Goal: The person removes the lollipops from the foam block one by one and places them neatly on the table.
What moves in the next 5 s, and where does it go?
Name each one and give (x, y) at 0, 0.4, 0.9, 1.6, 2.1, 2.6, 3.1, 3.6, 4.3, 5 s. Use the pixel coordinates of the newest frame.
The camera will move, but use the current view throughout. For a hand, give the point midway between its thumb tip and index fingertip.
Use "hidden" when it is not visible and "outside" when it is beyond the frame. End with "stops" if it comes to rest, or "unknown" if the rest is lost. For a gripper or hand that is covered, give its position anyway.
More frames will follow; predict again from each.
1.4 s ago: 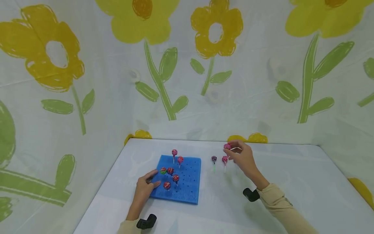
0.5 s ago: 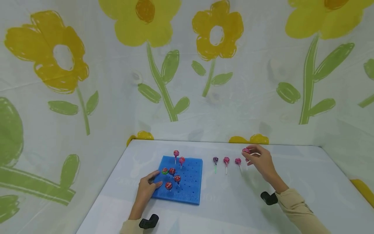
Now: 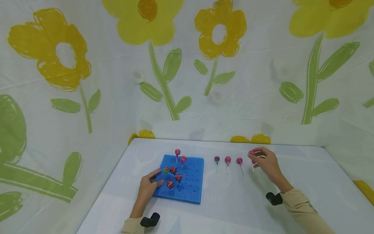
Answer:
pink lollipop: (251, 153) (253, 155) (251, 158) (250, 160) stops
right hand: (249, 153) (250, 155) (250, 159) (251, 162) (251, 162) (251, 160) (243, 154) (224, 154) (201, 155) (184, 159)

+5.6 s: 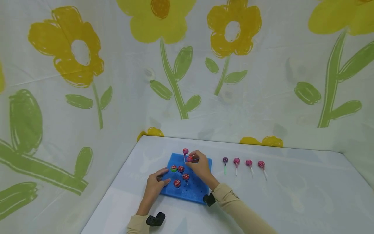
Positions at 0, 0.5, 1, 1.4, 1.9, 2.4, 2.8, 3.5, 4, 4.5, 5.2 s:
pink lollipop: (190, 159) (192, 156) (198, 154) (203, 153) (217, 151) (228, 150) (237, 151) (251, 154) (264, 155) (274, 155) (279, 159)
right hand: (186, 160) (188, 156) (194, 154) (200, 153) (213, 152) (225, 150) (233, 150) (248, 153) (261, 154) (271, 154) (276, 158)

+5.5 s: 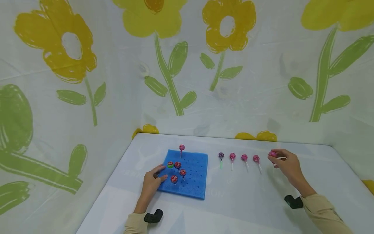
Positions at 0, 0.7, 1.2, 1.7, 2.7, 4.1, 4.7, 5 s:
right hand: (270, 153) (268, 159) (269, 161) (272, 159) (249, 154) (193, 148) (180, 148) (178, 151)

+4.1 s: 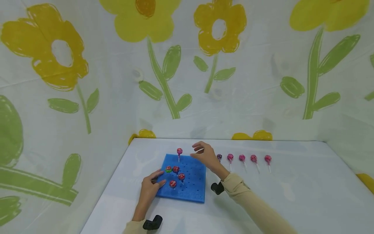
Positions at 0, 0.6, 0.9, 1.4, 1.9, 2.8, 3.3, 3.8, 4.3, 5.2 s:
pink lollipop: (179, 151) (179, 150) (178, 153) (179, 152) (185, 149) (203, 149) (212, 153) (218, 158) (220, 165) (219, 174)
right hand: (190, 151) (177, 152) (176, 154) (176, 154) (181, 150) (200, 149) (210, 153) (215, 157) (218, 164) (216, 173)

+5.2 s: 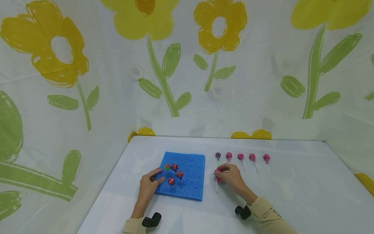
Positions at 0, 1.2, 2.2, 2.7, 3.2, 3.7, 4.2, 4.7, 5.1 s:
red and dark blue lollipop: (180, 174) (180, 174) (180, 174) (180, 174) (180, 174) (180, 175) (180, 174) (183, 169) (191, 163)
right hand: (215, 171) (215, 175) (208, 166) (194, 170) (181, 174) (175, 177) (176, 176) (178, 170) (186, 164)

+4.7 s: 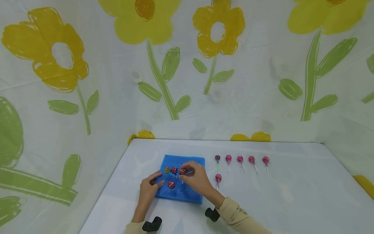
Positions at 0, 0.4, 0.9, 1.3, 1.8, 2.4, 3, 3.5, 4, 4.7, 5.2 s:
red and dark blue lollipop: (183, 172) (191, 166) (203, 163) (209, 162) (216, 162) (224, 166) (231, 171) (232, 176) (230, 179) stops
right hand: (179, 173) (186, 167) (198, 165) (205, 163) (213, 162) (221, 165) (227, 172) (229, 177) (227, 179) (228, 176) (224, 171)

